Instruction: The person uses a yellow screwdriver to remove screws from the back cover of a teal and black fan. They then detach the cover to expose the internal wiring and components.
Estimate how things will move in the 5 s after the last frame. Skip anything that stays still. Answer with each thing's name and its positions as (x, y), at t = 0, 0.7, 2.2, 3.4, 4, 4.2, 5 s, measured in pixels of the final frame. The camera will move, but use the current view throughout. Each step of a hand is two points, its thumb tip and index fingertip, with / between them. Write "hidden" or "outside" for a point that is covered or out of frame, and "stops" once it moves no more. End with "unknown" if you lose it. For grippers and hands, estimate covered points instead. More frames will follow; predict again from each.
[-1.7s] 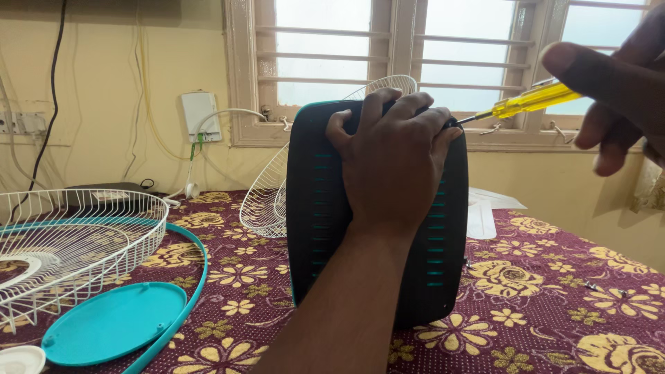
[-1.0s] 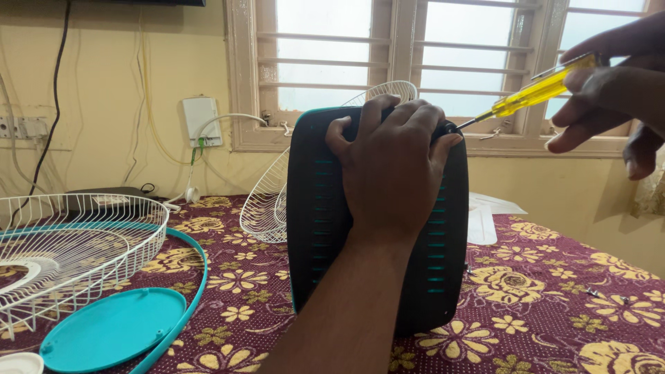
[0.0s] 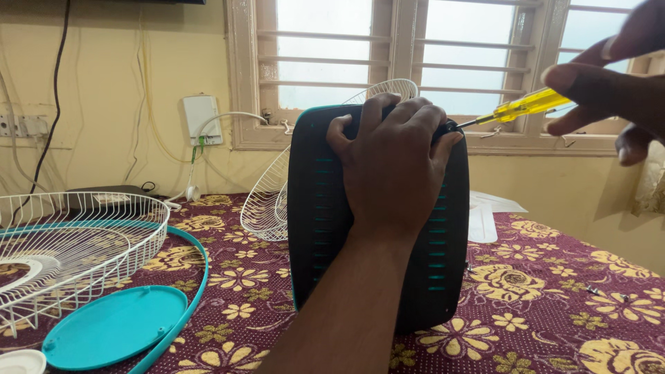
yellow screwdriver: (528, 104) (522, 102) (522, 95) (522, 98) (513, 114) (511, 117) (519, 104)
right hand: (564, 89)/(584, 91) (561, 94)/(569, 75) (558, 70)/(565, 62) (566, 85)/(573, 58) (532, 109)/(553, 120) (528, 116)/(552, 126) (568, 97)/(552, 65)

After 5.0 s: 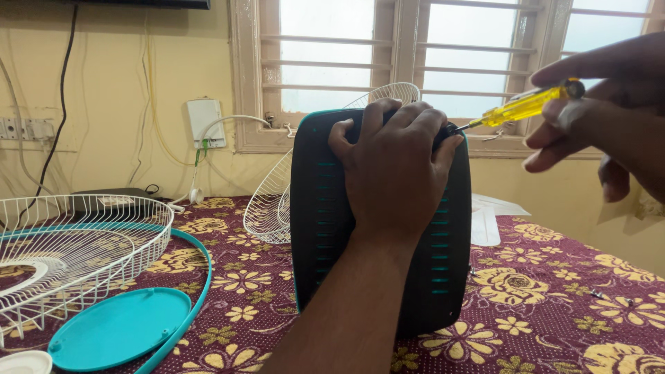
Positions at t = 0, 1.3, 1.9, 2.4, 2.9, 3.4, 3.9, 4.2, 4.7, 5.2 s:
yellow screwdriver: (519, 108) (513, 119) (520, 114) (516, 107) (510, 118) (511, 120) (508, 123) (501, 123) (503, 126) (523, 133)
left hand: (456, 140)/(440, 121) (456, 140)/(438, 121) (457, 141)/(431, 101) (456, 141)/(431, 101) (456, 140)/(432, 100) (478, 147)/(459, 108) (468, 161)/(400, 93) (453, 168)/(372, 100) (442, 165)/(363, 100) (400, 182)/(280, 166)
right hand: (568, 101)/(552, 69) (544, 109)/(560, 92) (565, 96)/(545, 83) (552, 92)/(564, 77) (539, 106)/(567, 109) (542, 107)/(570, 144) (527, 113)/(555, 137) (535, 122)/(565, 136) (527, 121)/(559, 131) (563, 114)/(570, 121)

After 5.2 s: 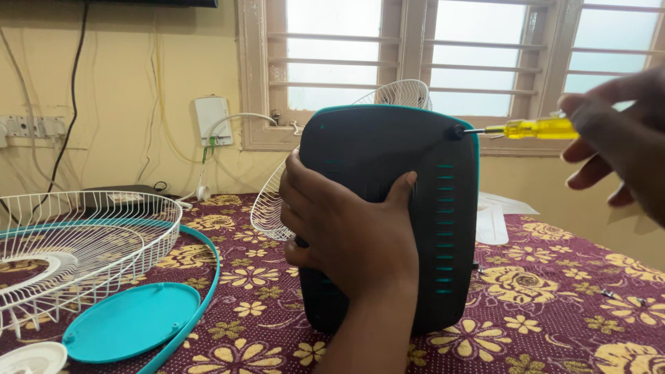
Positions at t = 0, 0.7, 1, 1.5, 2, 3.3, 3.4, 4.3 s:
yellow screwdriver: (532, 129) (589, 107) (543, 123) (561, 121) (569, 121) (563, 138) (566, 135) (562, 153)
teal fan base with black cover: (387, 220) (388, 217) (392, 214) stops
left hand: (408, 177)/(289, 159) (409, 174)/(291, 155) (412, 173)/(296, 150) (411, 174)/(297, 151) (413, 173)/(298, 148) (445, 158)/(392, 100) (462, 153)/(429, 96) (474, 138)/(453, 109)
right hand: (574, 109)/(581, 116) (614, 128)/(550, 164) (496, 151)/(492, 164) (487, 179)/(527, 168) (495, 174)/(528, 160) (489, 166)/(514, 178) (489, 165)/(513, 177) (495, 191)/(512, 199)

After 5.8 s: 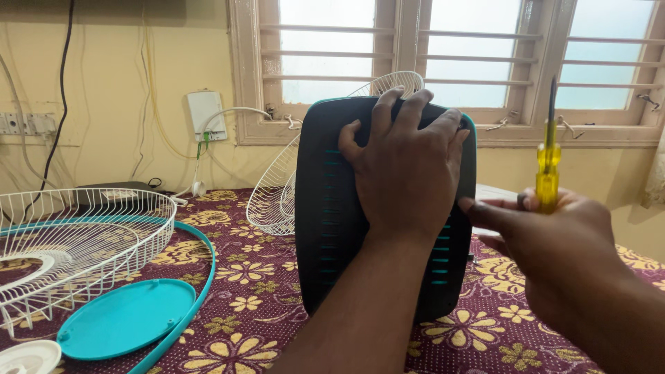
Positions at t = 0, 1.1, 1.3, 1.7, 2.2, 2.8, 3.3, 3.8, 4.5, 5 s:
yellow screwdriver: (548, 161) (555, 202) (559, 208) (563, 212) (582, 219) (590, 219) (584, 159) (581, 155) (521, 144) (523, 152)
left hand: (461, 135)/(454, 118) (464, 134)/(454, 121) (466, 134)/(455, 119) (466, 136)/(457, 121) (465, 133)/(454, 116) (463, 131)/(452, 116) (456, 124)/(445, 112) (457, 123)/(447, 106) (465, 139)/(451, 100) (457, 130)/(449, 107)
right hand: (480, 207)/(506, 210) (477, 236)/(495, 242) (476, 237)/(495, 247) (477, 236)/(505, 252) (474, 235)/(492, 240) (474, 226)/(494, 235) (479, 187)/(521, 200) (480, 198)/(488, 191) (466, 150)/(478, 167) (465, 157)/(477, 175)

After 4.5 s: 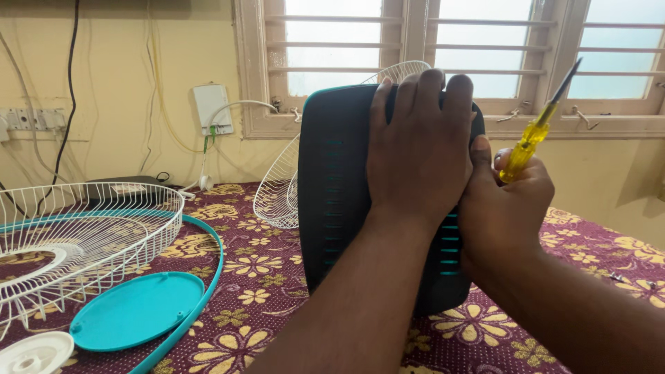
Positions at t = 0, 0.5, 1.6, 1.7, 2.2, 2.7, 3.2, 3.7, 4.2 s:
yellow screwdriver: (534, 134) (537, 142) (573, 72) (555, 69) (562, 84) (550, 71) (548, 78) (553, 79) (551, 73)
left hand: (476, 130)/(461, 89) (467, 121)/(459, 96) (474, 122)/(455, 104) (475, 122)/(454, 104) (475, 123)/(456, 88) (485, 124)/(439, 60) (490, 121)/(434, 77) (489, 122)/(429, 83) (490, 121)/(430, 81)
right hand: (477, 141)/(489, 158) (475, 149)/(488, 167) (625, 68)/(560, 128) (598, 70)/(571, 124) (587, 68)/(588, 71) (540, 65)/(554, 57) (542, 77)/(555, 59) (547, 78)/(560, 60) (560, 78)/(573, 64)

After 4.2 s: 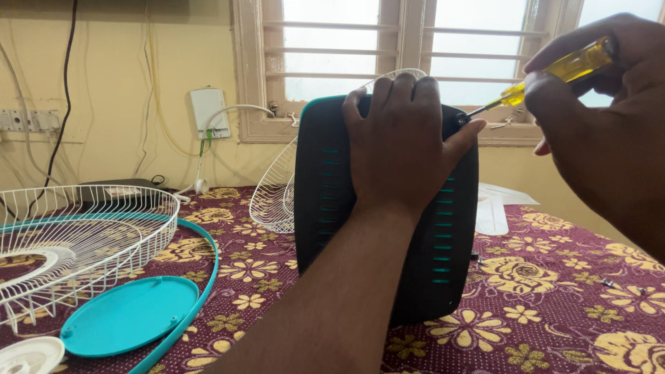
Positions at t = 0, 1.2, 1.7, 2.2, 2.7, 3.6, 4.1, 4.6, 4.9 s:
yellow screwdriver: (540, 81) (519, 312) (534, 271) (524, 264) (495, 235) (510, 236) (521, 233) (544, 142) (544, 144)
left hand: (482, 126)/(424, 87) (473, 127)/(428, 91) (472, 118)/(427, 93) (470, 116)/(427, 84) (471, 116)/(433, 90) (468, 112)/(431, 86) (467, 112)/(431, 86) (467, 106)/(428, 84) (466, 106)/(427, 84)
right hand: (548, 86)/(560, 72) (481, 273)/(488, 324) (460, 273)/(474, 313) (457, 277)/(471, 301) (443, 294)/(467, 285) (460, 283)/(479, 281) (464, 274)/(479, 279) (483, 177)/(509, 184) (477, 173)/(515, 185)

